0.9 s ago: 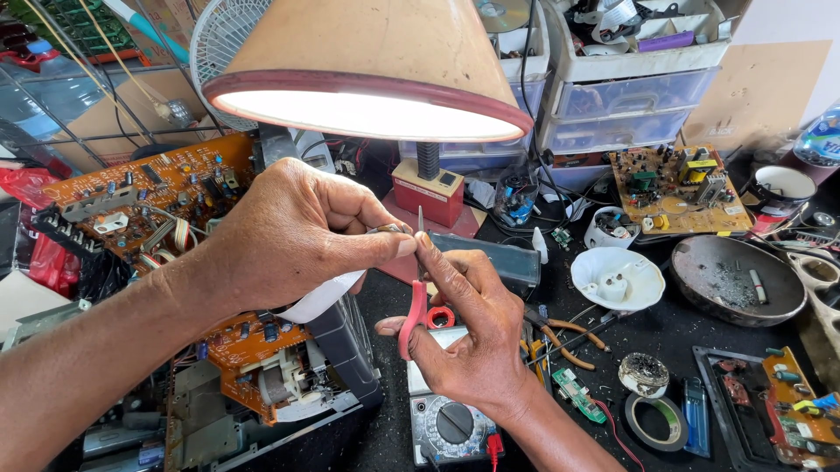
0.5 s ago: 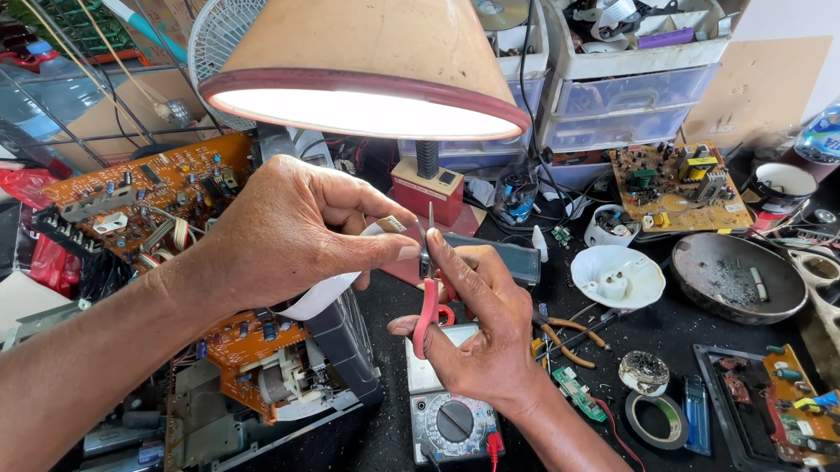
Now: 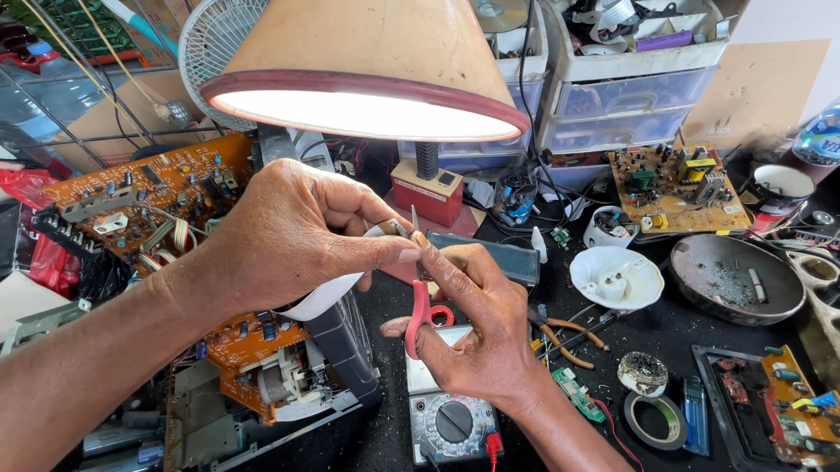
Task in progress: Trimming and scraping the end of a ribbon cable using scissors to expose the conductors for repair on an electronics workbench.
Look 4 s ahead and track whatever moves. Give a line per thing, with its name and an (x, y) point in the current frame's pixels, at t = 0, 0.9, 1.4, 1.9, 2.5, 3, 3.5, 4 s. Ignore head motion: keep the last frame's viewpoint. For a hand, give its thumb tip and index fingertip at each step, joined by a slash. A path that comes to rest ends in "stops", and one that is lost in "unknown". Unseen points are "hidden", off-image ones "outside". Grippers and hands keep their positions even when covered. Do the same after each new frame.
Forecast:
red-handled scissors: (420, 288) (423, 290) (420, 286) (425, 286) (416, 290) (454, 267) (424, 291) (399, 310)
white flat ribbon cable: (328, 292) (333, 290) (333, 293) (335, 290) (333, 291) (334, 290) (331, 272) (321, 278)
left hand: (417, 255)/(412, 250) (414, 249)/(413, 239) (415, 248)/(418, 250) (415, 247)/(418, 250) (413, 247)/(409, 255) (416, 248)/(409, 255) (387, 213)/(390, 234) (373, 204)/(381, 220)
right hand: (412, 318)/(419, 242) (395, 320)/(421, 244) (392, 317)/(412, 244) (389, 317)/(428, 236) (390, 317)/(418, 241) (415, 297)/(463, 213) (413, 303)/(417, 251) (393, 328)/(385, 274)

